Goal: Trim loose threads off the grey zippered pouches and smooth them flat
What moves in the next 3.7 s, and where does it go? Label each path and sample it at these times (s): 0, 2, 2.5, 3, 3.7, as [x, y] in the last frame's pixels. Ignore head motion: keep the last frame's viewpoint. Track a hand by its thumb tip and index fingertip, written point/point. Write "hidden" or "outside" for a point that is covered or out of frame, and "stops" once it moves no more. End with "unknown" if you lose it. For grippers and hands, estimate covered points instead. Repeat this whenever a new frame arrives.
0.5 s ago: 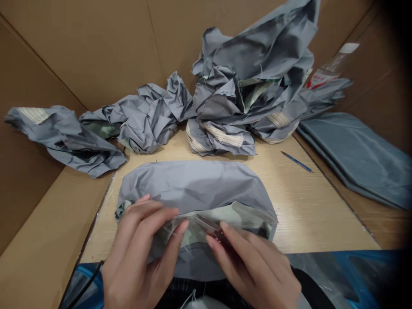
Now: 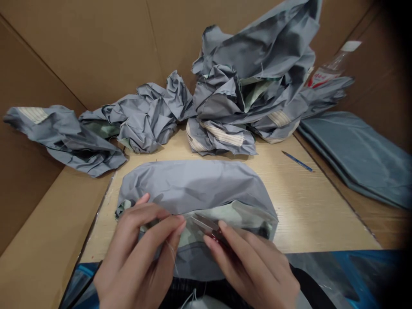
grey zippered pouch with green lining: [196, 210] [196, 211] [193, 211] [185, 202] [174, 164]
red-handled thread snips: [214, 230] [195, 232] [207, 238] [221, 212] [205, 158]
left hand: [173, 224]/[183, 223] [154, 235]/[131, 233] [153, 237]/[139, 232] [155, 210]/[164, 197] [145, 158]/[162, 145]
right hand: [214, 233]/[220, 225] [198, 236]/[200, 227] [208, 243]/[214, 229] [222, 213]/[224, 202] [194, 165]/[197, 155]

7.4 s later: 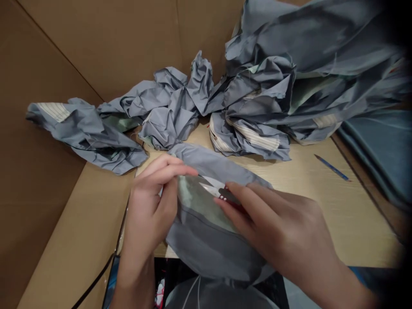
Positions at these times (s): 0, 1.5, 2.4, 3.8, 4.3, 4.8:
grey zippered pouch with green lining: [212, 219] [208, 216] [215, 211] [218, 224] [207, 222] [217, 209]
red-handled thread snips: [222, 192] [223, 190] [246, 171] [281, 186] [283, 224] [299, 241]
left hand: [179, 173]/[200, 177] [190, 177]/[193, 171] [196, 166]/[198, 173] [148, 223]/[136, 201] [168, 216]/[162, 221] [192, 236]/[198, 234]
right hand: [225, 198]/[230, 193] [220, 195]/[226, 194] [237, 177]/[247, 170] [264, 190]/[270, 173] unknown

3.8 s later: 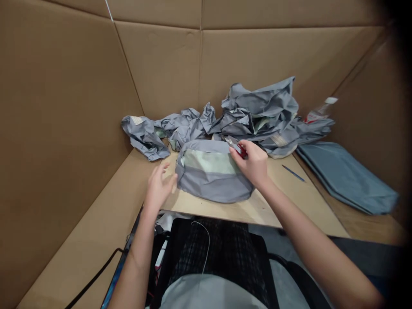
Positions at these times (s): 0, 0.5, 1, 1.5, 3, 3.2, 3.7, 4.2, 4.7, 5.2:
grey zippered pouch with green lining: [212, 172] [208, 159] [213, 160] [220, 171] [200, 177] [203, 176] [207, 174] stops
red-handled thread snips: [238, 149] [227, 140] [244, 168] [241, 192] [211, 174] [217, 176] [223, 200] [214, 201] [211, 204] [212, 204]
left hand: [176, 174]/[171, 163] [191, 160]/[188, 160] [199, 176]/[202, 182] [203, 190]/[207, 187] [194, 204]/[200, 201] [195, 207]/[199, 203] [205, 207]/[202, 207] [200, 206]/[201, 210] stops
right hand: [231, 149]/[235, 146] [220, 140]/[225, 147] [238, 167]/[244, 177] [231, 188]/[244, 196] [210, 174]/[213, 175] [214, 180]/[217, 173] [222, 204]/[221, 197] [218, 205]/[214, 197] [213, 208]/[210, 202] [214, 207]/[211, 201]

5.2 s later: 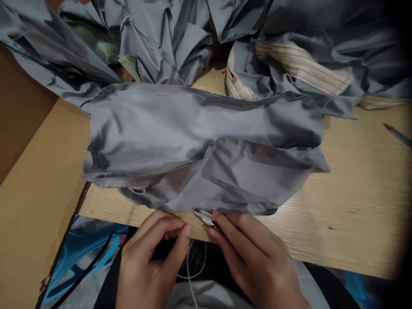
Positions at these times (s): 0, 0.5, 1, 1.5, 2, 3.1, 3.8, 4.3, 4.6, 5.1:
grey zippered pouch with green lining: [206, 149] [206, 149] [206, 149] [206, 149] [206, 149] [206, 149] [206, 149] [206, 149] [206, 149] [228, 139]
red-handled thread snips: [212, 221] [209, 219] [229, 225] [227, 225] [225, 222] [227, 223] [234, 224] [244, 227] [221, 241] [240, 169]
left hand: [185, 225]/[186, 232] [186, 225]/[188, 233] [186, 225]/[188, 228] [187, 228]/[187, 228] [183, 226]/[181, 219] [189, 235]/[191, 239] [184, 234]/[186, 241] unknown
right hand: [218, 230]/[211, 216] [215, 227]/[208, 213] [235, 229]/[232, 214] [235, 234]/[231, 218] [232, 232]/[229, 216] [234, 229]/[229, 217] [236, 231]/[235, 216] [242, 234]/[238, 219] [182, 228]/[193, 184] [182, 156]/[206, 181]

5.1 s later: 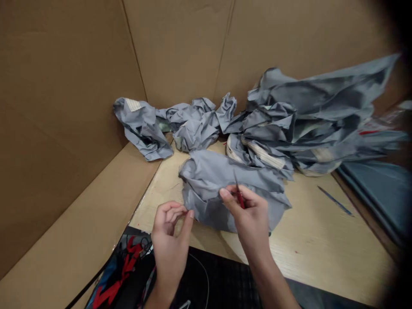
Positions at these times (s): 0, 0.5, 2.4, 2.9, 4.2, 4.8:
grey zippered pouch with green lining: [232, 185] [246, 191] [244, 200] [200, 206] [217, 210] [234, 212]
red-handled thread snips: [239, 196] [305, 192] hidden outside [348, 246] outside
left hand: [192, 210]/[181, 206] [219, 231]/[221, 235] [238, 207]/[270, 205] [232, 220]/[279, 217] [191, 233]/[187, 206] [195, 251]/[205, 261]
right hand: [221, 189]/[226, 201] [290, 191]/[290, 205] unknown

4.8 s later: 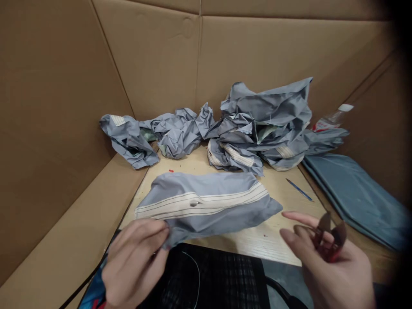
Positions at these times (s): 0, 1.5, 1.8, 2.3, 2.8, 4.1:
grey zippered pouch with green lining: [206, 206] [265, 194] [270, 194] [273, 210] [295, 226] [281, 206]
red-handled thread snips: [328, 240] [381, 222] outside outside [365, 235] [339, 197]
left hand: [166, 235]/[170, 240] [213, 226]/[225, 243] [205, 219]/[207, 229] [220, 209]/[216, 192] [233, 188]/[266, 174] [229, 182]/[266, 159]
right hand: [271, 223]/[273, 212] [341, 217]/[329, 211] [369, 207]/[345, 206] [369, 203]/[339, 205] [335, 234]/[382, 233] [319, 193]/[349, 197]

